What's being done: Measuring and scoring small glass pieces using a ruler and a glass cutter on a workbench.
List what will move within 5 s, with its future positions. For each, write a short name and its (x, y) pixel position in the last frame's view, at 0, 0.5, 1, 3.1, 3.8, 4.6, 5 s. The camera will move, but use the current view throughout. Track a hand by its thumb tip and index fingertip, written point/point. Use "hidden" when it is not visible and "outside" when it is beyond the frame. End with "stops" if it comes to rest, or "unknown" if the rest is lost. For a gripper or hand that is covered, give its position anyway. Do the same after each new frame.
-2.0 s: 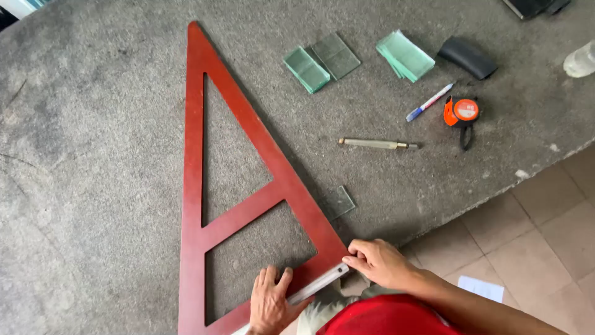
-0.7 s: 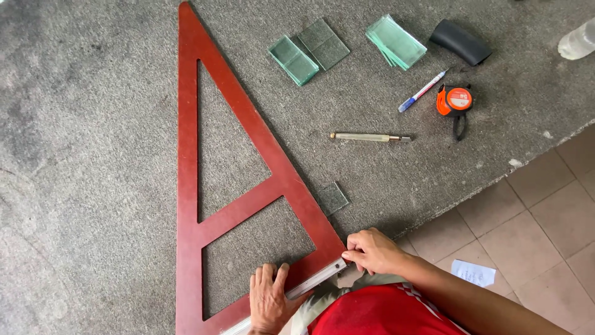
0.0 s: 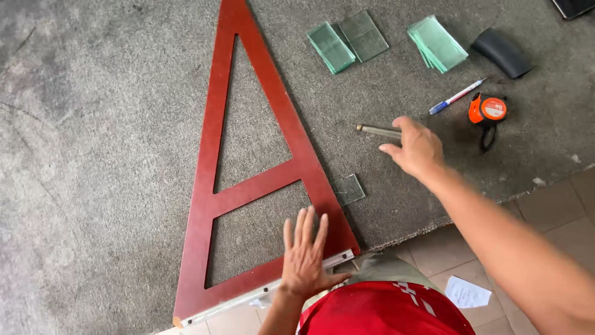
red triangular ruler: (256, 187) (257, 188) (257, 188) (243, 194) (237, 195) stops
glass cutter: (390, 133) (398, 185) (398, 192) (414, 131) stops
small rectangular glass piece: (347, 191) (347, 191) (347, 191) hidden (417, 230) (419, 229) (431, 230)
left hand: (352, 277)/(322, 215) (353, 265)/(331, 207) (352, 263)/(331, 207) (307, 231)/(282, 207) (429, 188)/(427, 157) (431, 189)/(424, 155) (418, 227)/(409, 189)
right hand: (386, 145)/(398, 125) (387, 186)/(382, 180) (380, 186)/(384, 197) (359, 215)/(360, 194) (448, 230)/(422, 231) (443, 234)/(416, 240) (441, 249)/(435, 249)

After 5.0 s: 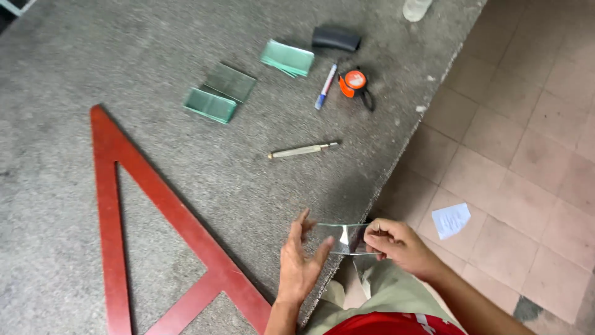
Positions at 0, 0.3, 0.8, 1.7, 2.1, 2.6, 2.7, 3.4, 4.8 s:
white and blue marker pen: (326, 87) (326, 87) (326, 87) (326, 87) (312, 96) (337, 49) (345, 49) (361, 68) (346, 187)
orange tape measure: (353, 83) (353, 83) (353, 83) (353, 83) (353, 83) (353, 83) (353, 83) (349, 72) (298, 246)
small rectangular glass piece: (344, 239) (334, 218) (279, 179) (193, 119) (189, 107) hidden hidden hidden hidden
small rectangular glass piece: hidden hidden hidden hidden hidden hidden (270, 52) (249, 92) (276, 198)
left hand: (333, 242)/(310, 211) (325, 231)/(317, 232) (261, 179)/(261, 173) (194, 125)/(180, 135) (207, 109)/(155, 109) (254, 69)/(217, 59) (280, 57)/(240, 56) (231, 107)/(231, 114) (310, 237)/(301, 248)
right hand: (369, 243)/(365, 246) (339, 203)/(340, 204) (322, 134)/(316, 131) (335, 85)/(329, 81) (325, 90)/(315, 86) (325, 49)/(320, 42) (331, 50)/(323, 44) (353, 89)/(347, 59) (333, 208)/(333, 192)

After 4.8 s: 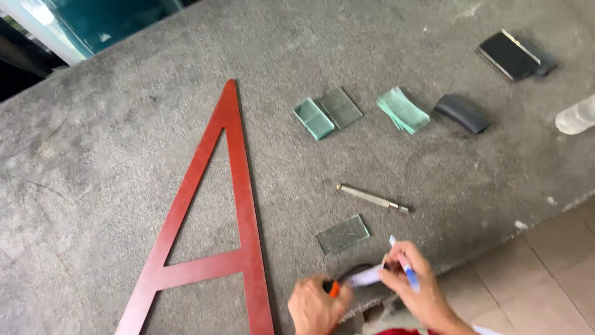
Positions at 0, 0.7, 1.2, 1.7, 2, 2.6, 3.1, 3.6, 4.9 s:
red triangular ruler: (202, 269) (202, 269) (202, 269) (202, 269) (202, 269) (202, 269) (202, 269) (202, 269) (252, 238)
glass cutter: (372, 198) (372, 198) (372, 198) (372, 198) (372, 198) (372, 198) (372, 198) (372, 198) (363, 279)
white and blue marker pen: (404, 263) (393, 237) (377, 248) (370, 247) (370, 247) (372, 244) (383, 270) (455, 172) (396, 174)
orange tape measure: (332, 288) (290, 254) (290, 256) (291, 256) (291, 256) (291, 256) (331, 261) (443, 169) (430, 174)
left hand: (347, 287)/(333, 292) (300, 254)/(290, 252) (299, 255)/(289, 252) (299, 256)/(289, 253) (299, 256)/(289, 253) (300, 254)/(289, 253) (315, 239)/(329, 256) outside/(236, 297) (316, 325)/(294, 293)
right hand: (382, 275)/(389, 260) (379, 229)/(375, 222) (354, 244)/(355, 240) (350, 241)/(349, 240) (350, 241)/(349, 241) (350, 239)/(351, 240) (357, 262)/(359, 239) (434, 183)/(450, 151) (352, 286)/(353, 287)

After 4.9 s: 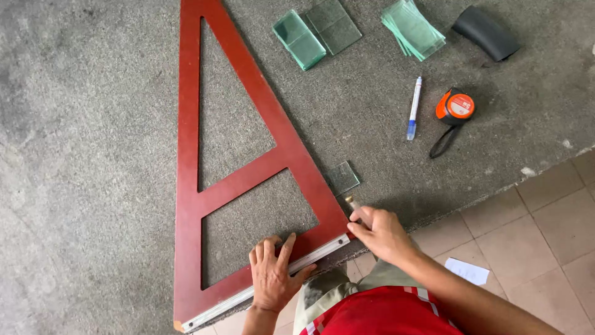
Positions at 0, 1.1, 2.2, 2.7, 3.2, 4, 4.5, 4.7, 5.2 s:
red triangular ruler: (242, 181) (238, 181) (232, 177) (232, 177) (232, 177) (226, 175) (162, 210) (167, 207) (167, 207)
glass cutter: (364, 217) (364, 212) (370, 191) (351, 191) (351, 191) (370, 148) (360, 144) stops
small rectangular glass piece: (340, 179) (340, 179) (340, 179) (340, 179) (340, 179) (340, 179) (315, 183) (335, 190) (352, 219)
left hand: (316, 264)/(293, 235) (315, 260)/(294, 232) (340, 240)/(310, 196) (342, 240)/(313, 194) (343, 240)/(316, 193) (320, 245)/(297, 223) (276, 242)/(253, 234) (304, 181)/(281, 171) (378, 192)/(372, 162)
right hand: (352, 224)/(353, 226) (351, 222)/(354, 228) (345, 193)/(347, 191) (329, 182)/(329, 182) (328, 185)/(333, 187) (367, 145)/(367, 147) (331, 188)/(321, 166) (350, 204)/(351, 183) (396, 244)/(398, 240)

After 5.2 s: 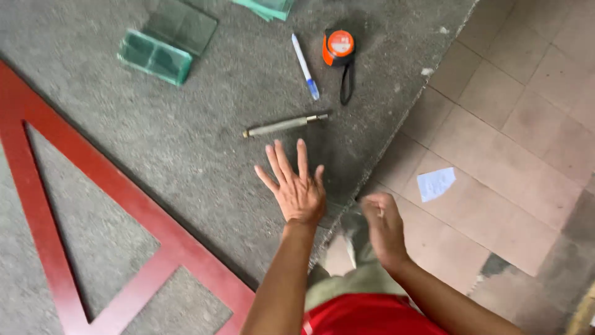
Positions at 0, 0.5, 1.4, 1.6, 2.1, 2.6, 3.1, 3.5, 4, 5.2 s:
red triangular ruler: (135, 296) (135, 296) (140, 281) (157, 278) (168, 246) (164, 249) (160, 255) (116, 277) stops
glass cutter: (285, 125) (285, 125) (285, 125) (285, 125) (285, 125) (285, 125) (285, 125) (277, 131) (291, 184) (268, 213)
small rectangular glass piece: (313, 201) (345, 215) (247, 208) (259, 200) (260, 187) stops
left hand: (322, 166)/(300, 141) (338, 164)/(321, 136) outside outside (281, 283)/(246, 285) (284, 280)/(246, 281) (289, 282)/(247, 278) (305, 251)/(241, 225) (301, 249)/(249, 218) (301, 249)/(249, 215)
right hand: (362, 205)/(364, 200) (391, 189)/(365, 202) (261, 196)/(254, 197) (298, 189)/(273, 187) (287, 217)/(294, 216) (298, 228)/(310, 229) (301, 222)/(306, 224) (282, 137)/(292, 131) (263, 198)/(266, 198) (251, 212)/(258, 213)

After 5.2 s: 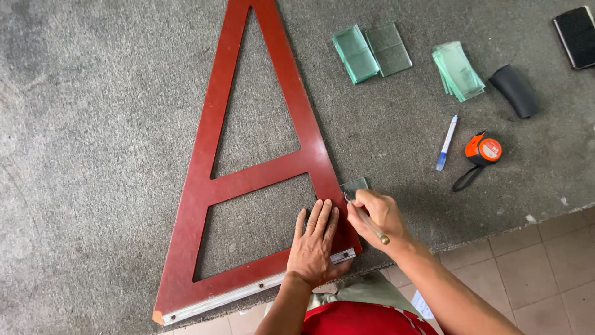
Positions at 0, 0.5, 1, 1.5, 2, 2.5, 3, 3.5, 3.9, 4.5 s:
red triangular ruler: (258, 177) (252, 175) (202, 185) (181, 171) stops
glass cutter: (366, 220) (390, 186) (402, 163) stops
small rectangular glass piece: (353, 190) (353, 190) (344, 201) (379, 251) (384, 263) (384, 258) (408, 226) (333, 69) (330, 58) (337, 41)
left hand: (347, 264)/(334, 208) (339, 257)/(316, 226) (257, 280)/(234, 257) (390, 211)/(379, 180) (402, 221)/(407, 190) (406, 219)/(404, 186) (395, 228)/(397, 225) (328, 80)/(326, 81) (327, 63)/(324, 67) (353, 56)/(319, 17)
right hand: (351, 208)/(361, 213) (384, 182)/(388, 181) (356, 212)/(355, 185) (374, 268)/(399, 255) (423, 266)/(397, 262) (403, 270)/(382, 273) (443, 225)/(433, 225) (426, 226)/(422, 223) (478, 185)/(476, 182) (437, 93)/(458, 74)

